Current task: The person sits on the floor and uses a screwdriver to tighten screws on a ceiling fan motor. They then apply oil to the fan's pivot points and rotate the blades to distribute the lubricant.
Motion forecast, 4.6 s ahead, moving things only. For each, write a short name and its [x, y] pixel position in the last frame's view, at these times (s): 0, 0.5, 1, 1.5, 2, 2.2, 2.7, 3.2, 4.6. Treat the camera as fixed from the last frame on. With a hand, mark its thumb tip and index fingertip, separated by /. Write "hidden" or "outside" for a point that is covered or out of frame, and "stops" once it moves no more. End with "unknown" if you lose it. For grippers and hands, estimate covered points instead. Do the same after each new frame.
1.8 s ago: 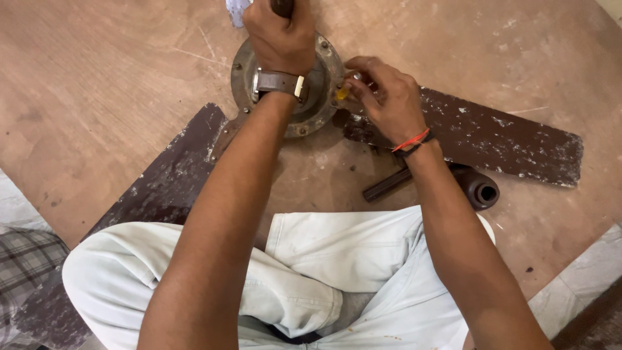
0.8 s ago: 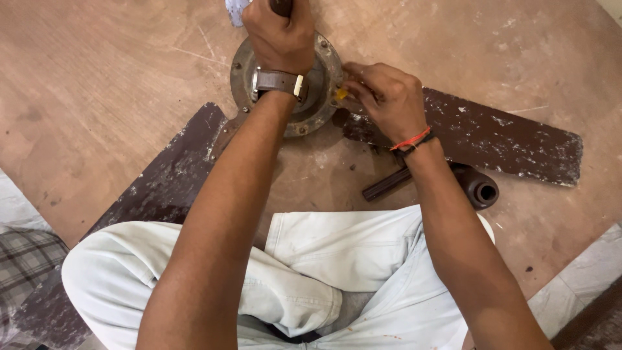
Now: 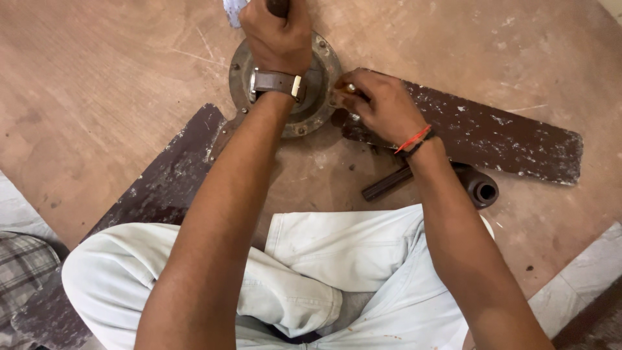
brown three-blade ceiling fan: [286, 84] [286, 85] [285, 86] [285, 86] [285, 86] [283, 87] [275, 88] [265, 84] [274, 66]
yellow screwdriver: [345, 91] [347, 90] [357, 75] [358, 78] [363, 76] [373, 94] [386, 150] [391, 145] [403, 134]
left hand: outside/[288, 10] outside/[285, 15] outside/[289, 13] outside/[293, 19] outside/[291, 7] outside/[292, 2] [288, 55]/[254, 10] [254, 142]/[232, 115] [257, 160]/[231, 112]
right hand: [339, 98]/[340, 87] [343, 92]/[351, 81] [361, 73]/[366, 64] [368, 76]/[369, 67] [364, 79]/[365, 63] [381, 93]/[386, 85] [385, 150]/[390, 139] [389, 149]/[397, 138] [411, 134]/[417, 127]

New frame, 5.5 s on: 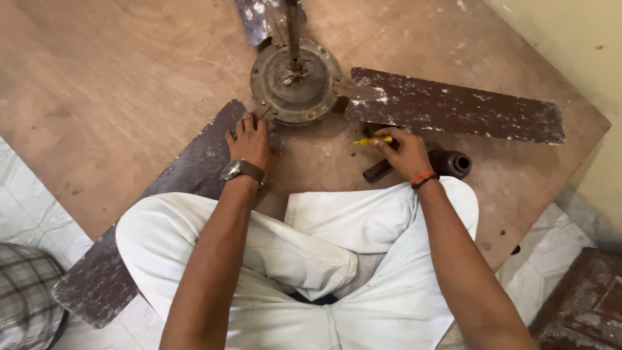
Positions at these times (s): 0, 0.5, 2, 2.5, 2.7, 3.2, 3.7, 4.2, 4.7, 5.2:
yellow screwdriver: [374, 141] [344, 151] [335, 159] [335, 156] [335, 161] [337, 171] stops
right hand: [378, 143]/[380, 133] [348, 154]/[348, 143] [344, 164]/[342, 154] [342, 160]/[343, 151] [345, 155]/[346, 150] [373, 119]/[375, 124] [382, 111]/[381, 118] [390, 118]/[387, 123] [382, 130]/[387, 124] [387, 130]/[395, 129]

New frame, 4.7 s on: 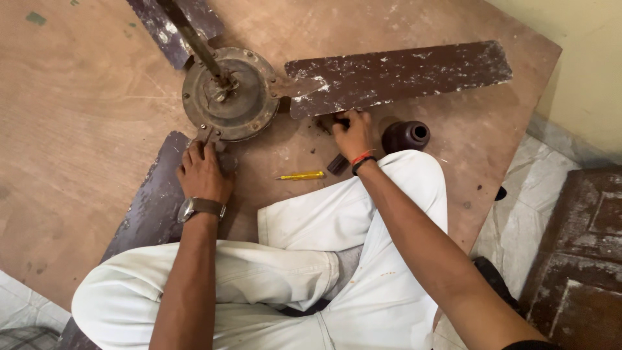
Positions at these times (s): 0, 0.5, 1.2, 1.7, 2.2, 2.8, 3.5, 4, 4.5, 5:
white cylindrical capacitor with wires: [366, 113] [369, 113] [350, 118] [324, 136] [269, 158] [227, 147] [225, 144] [225, 148] [219, 138] [217, 139]
left hand: [231, 170]/[211, 143] [235, 174]/[213, 143] [238, 171]/[216, 145] [248, 160]/[222, 127] [266, 152]/[262, 147] [229, 142]/[218, 134] [226, 140]/[213, 135] [229, 143]/[210, 140] [224, 134]/[200, 141] [221, 135]/[200, 138]
right hand: [337, 123]/[341, 116] [344, 120]/[353, 117] [345, 123]/[359, 120] [331, 139]/[337, 130] [278, 173]/[281, 154] [276, 180]/[276, 176] [276, 183]/[276, 178] stops

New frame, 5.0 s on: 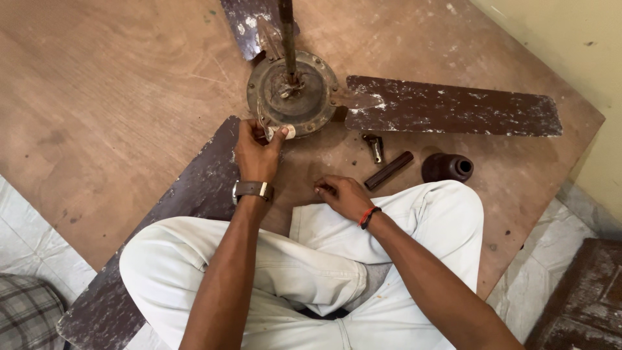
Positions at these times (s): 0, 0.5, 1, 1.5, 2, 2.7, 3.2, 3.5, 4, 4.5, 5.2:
brown three-blade ceiling fan: [293, 94] [293, 94] [293, 94] [293, 94] [293, 94] [293, 94] [293, 94] [293, 94] [298, 95] [299, 95] [307, 96]
white cylindrical capacitor with wires: [281, 132] [281, 135] [282, 135] [280, 135] [276, 131] [272, 130] [316, 166] [333, 168] [350, 170] stops
left hand: [285, 129]/[264, 128] [284, 130]/[266, 126] [285, 131]/[267, 125] [282, 131]/[265, 125] [278, 127]/[261, 121] [270, 124]/[254, 121] [320, 163]/[308, 151] [309, 163]/[295, 144] [274, 182]/[260, 140] [268, 178]/[257, 136] [255, 156]/[256, 139]
right hand: [319, 191]/[317, 186] [318, 192]/[317, 187] [319, 192]/[318, 187] [318, 192]/[317, 187] [317, 192]/[318, 187] [316, 195]/[316, 190] [323, 180]/[323, 161] [338, 180]/[341, 164] [356, 156]/[358, 150] [428, 139]/[415, 138] [446, 145]/[435, 144]

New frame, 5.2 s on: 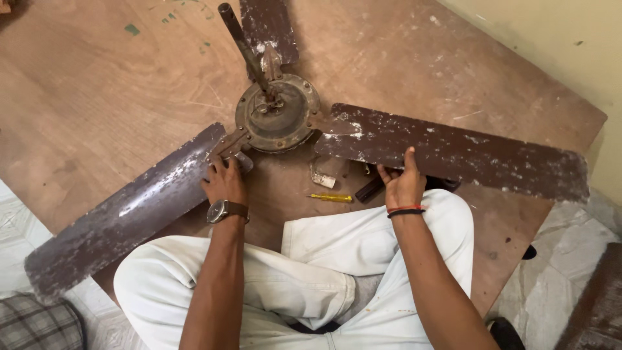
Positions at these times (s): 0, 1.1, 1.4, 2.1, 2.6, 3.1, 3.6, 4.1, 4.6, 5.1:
brown three-blade ceiling fan: [278, 113] [278, 83] [278, 68] [284, 70] [284, 73] [290, 79] [283, 85] [253, 86] [249, 95] [226, 115]
left hand: [231, 173]/[231, 157] [218, 125]/[222, 110] [296, 146]/[283, 138] [356, 198]/[362, 197] [352, 232]/[353, 219] [355, 244]/[366, 244] [324, 278]/[329, 267] [300, 292]/[300, 280] [289, 311]/[284, 299] [113, 311]/[115, 305]
right hand: [412, 150]/[404, 149] [385, 152]/[373, 149] [366, 161]/[348, 160] [465, 215]/[477, 206] [455, 251]/[478, 232] [425, 290]/[452, 258] [387, 329]/[397, 294] [294, 144]/[296, 127] [225, 15]/[230, 7] [253, 31]/[255, 28]

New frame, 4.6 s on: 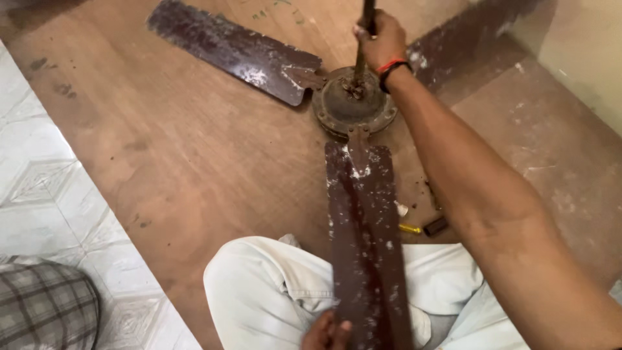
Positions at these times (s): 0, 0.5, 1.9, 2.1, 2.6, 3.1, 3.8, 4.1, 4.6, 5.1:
brown three-blade ceiling fan: [355, 102] [343, 116] [344, 117] [341, 113] [343, 122] [339, 126] [346, 121] stops
white cylindrical capacitor with wires: [401, 209] [401, 209] [401, 209] [401, 209] [401, 209] [401, 209] [372, 185] [376, 115] [353, 119] [352, 120]
left hand: [345, 322]/[337, 309] [206, 285]/[202, 280] [314, 155]/[271, 128] [291, 146]/[261, 135] [290, 153]/[262, 146] [291, 157]/[263, 148] [335, 140]/[318, 122] [359, 125]/[339, 104] [350, 130]/[339, 121] [353, 132]/[343, 114]
right hand: [354, 26]/[360, 20] [376, 45]/[376, 43] [453, 165]/[441, 140] [452, 166]/[439, 145] [456, 179]/[440, 158] [419, 179]/[420, 169] [375, 184]/[370, 168] [388, 120]/[387, 110] [361, 125]/[361, 114] [358, 125]/[363, 114]

